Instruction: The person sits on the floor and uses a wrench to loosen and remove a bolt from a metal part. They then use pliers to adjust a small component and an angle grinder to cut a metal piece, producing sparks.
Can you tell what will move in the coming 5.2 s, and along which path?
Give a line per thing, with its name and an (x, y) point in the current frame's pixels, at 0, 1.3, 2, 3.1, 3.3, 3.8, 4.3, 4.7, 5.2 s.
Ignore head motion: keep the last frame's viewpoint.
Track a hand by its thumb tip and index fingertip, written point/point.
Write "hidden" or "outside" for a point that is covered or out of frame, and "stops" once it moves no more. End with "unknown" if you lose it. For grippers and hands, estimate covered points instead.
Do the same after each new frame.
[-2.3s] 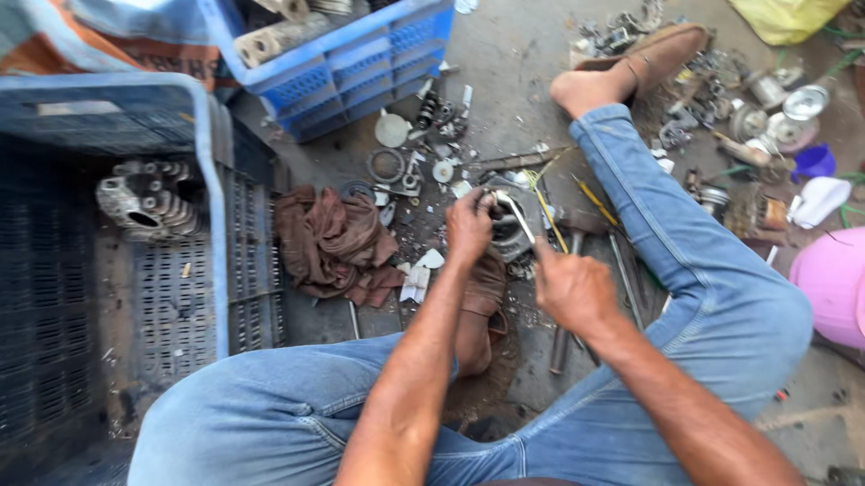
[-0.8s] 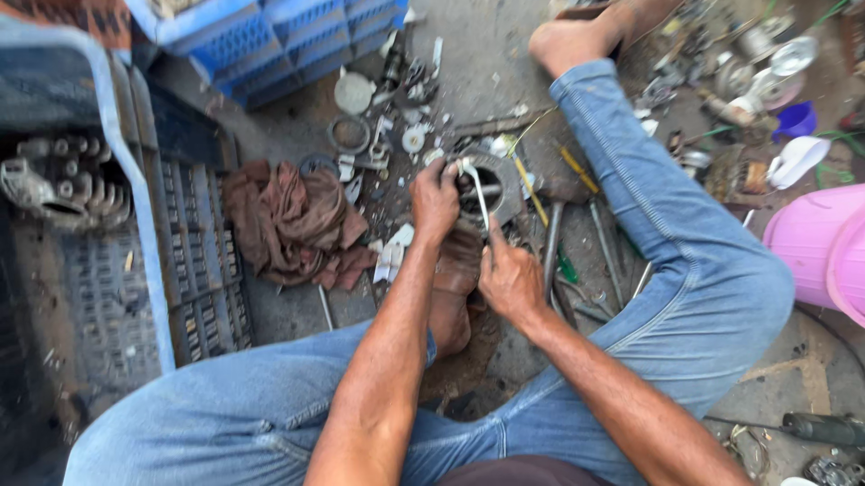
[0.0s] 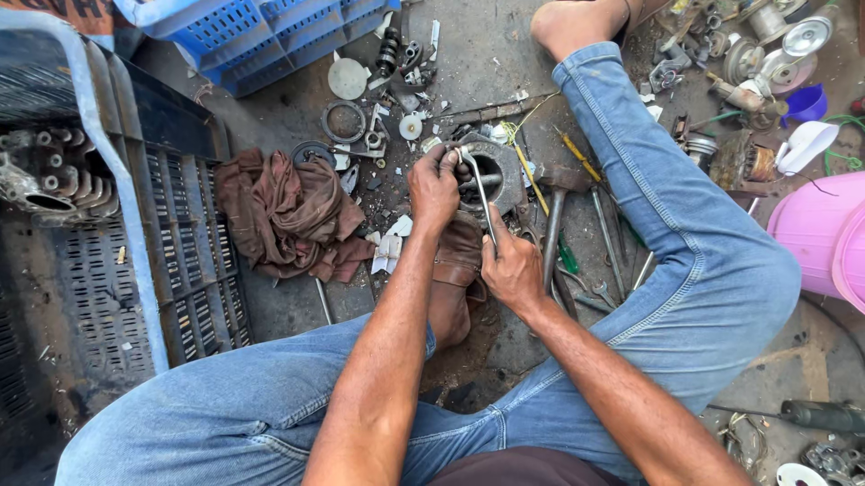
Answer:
silver combination wrench: (485, 205) (511, 203) (515, 240) stops
left hand: (452, 154)/(458, 152) (449, 153)/(452, 156) (435, 138)/(440, 144) (434, 139)/(446, 146) (432, 143)/(445, 148) (433, 140)/(445, 144) (435, 141)/(443, 146) (439, 144)/(451, 147) (439, 153)/(443, 145)
right hand: (488, 241)/(495, 202) (501, 238)/(513, 224) (574, 271)/(585, 238) (720, 321)/(737, 308) (716, 316)/(732, 302) (712, 330)/(729, 318) (646, 322)/(662, 312) (614, 316)/(636, 306) (645, 325)/(648, 316)

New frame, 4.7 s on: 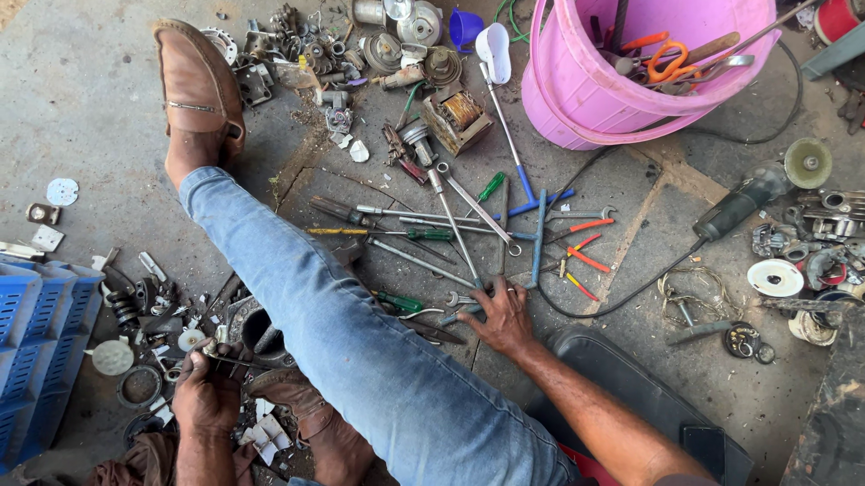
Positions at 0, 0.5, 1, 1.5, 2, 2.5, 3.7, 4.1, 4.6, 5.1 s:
T-handle socket wrench with teal grip: (461, 242) (459, 240) (378, 297) (241, 394) (210, 386) (205, 368) (255, 296) (264, 293) (314, 244) (496, 256)
small dark metal part with bolt: (220, 356) (230, 350) (214, 353) (228, 346) (220, 349) (220, 346) (226, 335) (222, 335) (220, 334) (211, 337)
left hand: (194, 352)/(209, 342) (218, 344)/(217, 335) (198, 348)/(212, 338) (206, 346)/(222, 333) (208, 345)/(217, 335) (209, 342)/(220, 330) (216, 330)/(222, 317) (211, 332)/(218, 319) (206, 334)/(215, 321) (195, 341)/(201, 327)
right hand: (460, 320)/(471, 294) (484, 307)/(482, 295) (540, 233)/(556, 243) (337, 359)/(339, 347) (275, 347)/(291, 339) (251, 337)/(266, 317) (281, 262)/(294, 251) (292, 257)/(306, 248) (388, 239)/(395, 256) (456, 230)/(438, 232)

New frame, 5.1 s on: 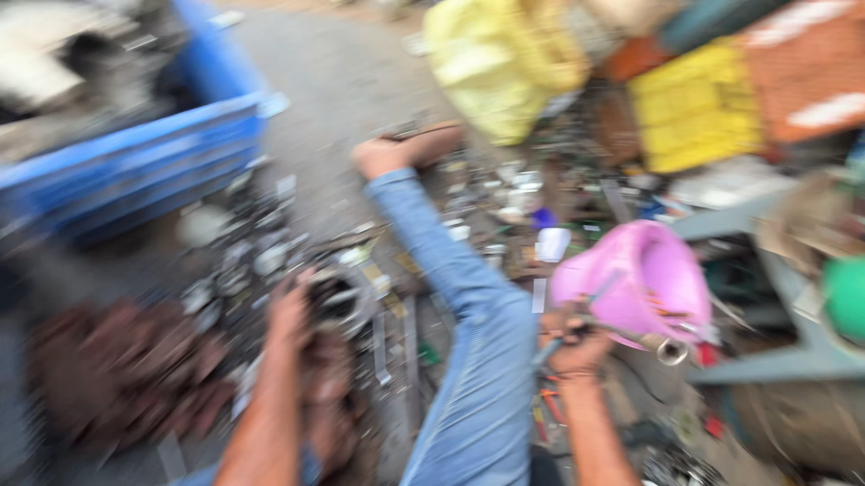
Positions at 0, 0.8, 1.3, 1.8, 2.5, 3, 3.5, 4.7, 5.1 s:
silver combination wrench: (380, 344) (380, 344) (380, 344) (380, 344) (380, 344) (380, 344) (381, 323) (358, 308) (355, 299)
T-handle socket wrench with teal grip: (619, 335) (574, 355) (578, 344) (548, 327) (546, 323) (552, 301) (552, 301) hidden hidden
left hand: (307, 273)/(304, 267) (284, 266)/(291, 264) (287, 268)/(294, 265) (293, 262)/(298, 260) (313, 265)/(317, 257) (285, 280)/(285, 275) (304, 287)/(303, 281) (320, 283)/(321, 277) (322, 284)/(321, 274)
right hand: (592, 307)/(582, 301) (572, 308)/(563, 301) (579, 317)/(571, 318) (580, 368)/(574, 361) (555, 364)/(552, 367) (461, 308)/(458, 298) (382, 353)/(385, 351) (371, 330)/(370, 311) (372, 315)/(381, 311)

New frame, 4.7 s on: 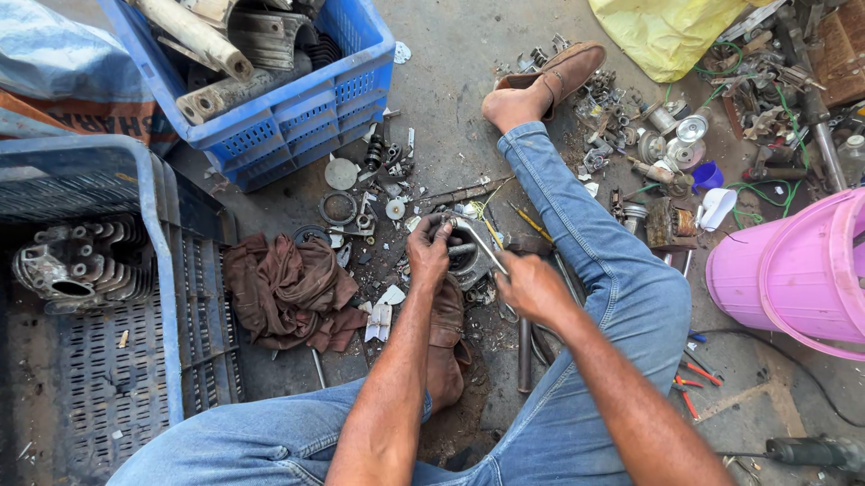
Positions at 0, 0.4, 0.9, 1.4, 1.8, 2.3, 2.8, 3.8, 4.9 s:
silver combination wrench: (488, 252) (488, 243) (488, 238) (481, 241) (480, 254) (493, 239) (489, 241) (509, 255) (488, 251)
right hand: (499, 276)/(498, 257) (503, 262)/(511, 258) (504, 258)/(510, 257) (498, 274)/(501, 270) (478, 296)/(484, 269) (507, 255)/(509, 246) (498, 264)/(508, 261) (504, 252)/(491, 244) (487, 272)/(483, 247)

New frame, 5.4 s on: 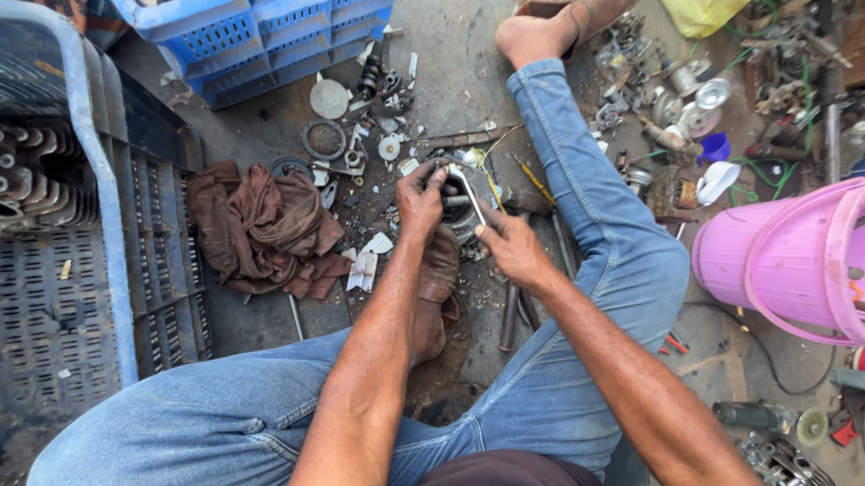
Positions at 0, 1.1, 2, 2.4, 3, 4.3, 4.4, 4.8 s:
silver combination wrench: (476, 207) (469, 215) (470, 199) (488, 190) (481, 197) (471, 190) (470, 191) (463, 197)
right hand: (478, 231)/(478, 200) (472, 231)/(473, 192) (474, 225)/(473, 187) (486, 220)/(492, 185) (485, 212)/(478, 193) (470, 209)/(461, 188) (472, 210)/(464, 193) (466, 221)/(468, 190)

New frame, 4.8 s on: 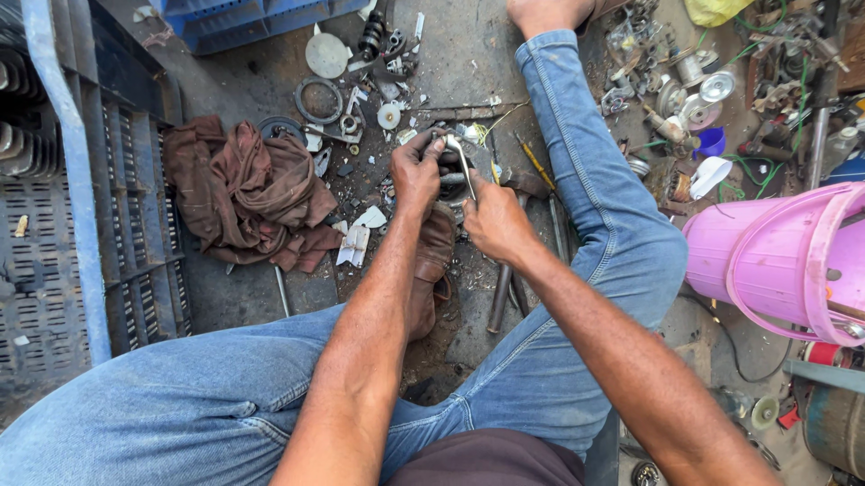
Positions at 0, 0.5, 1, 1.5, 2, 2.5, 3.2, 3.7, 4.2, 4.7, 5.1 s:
right hand: (469, 202)/(473, 170) (458, 217)/(473, 178) (444, 212)/(468, 178) (465, 215)/(477, 179) (482, 199)/(484, 167) (477, 200)/(471, 159) (448, 216)/(464, 180) (488, 208)/(489, 171) (479, 207)/(480, 176) (472, 213)/(472, 178) (450, 216)/(465, 183)

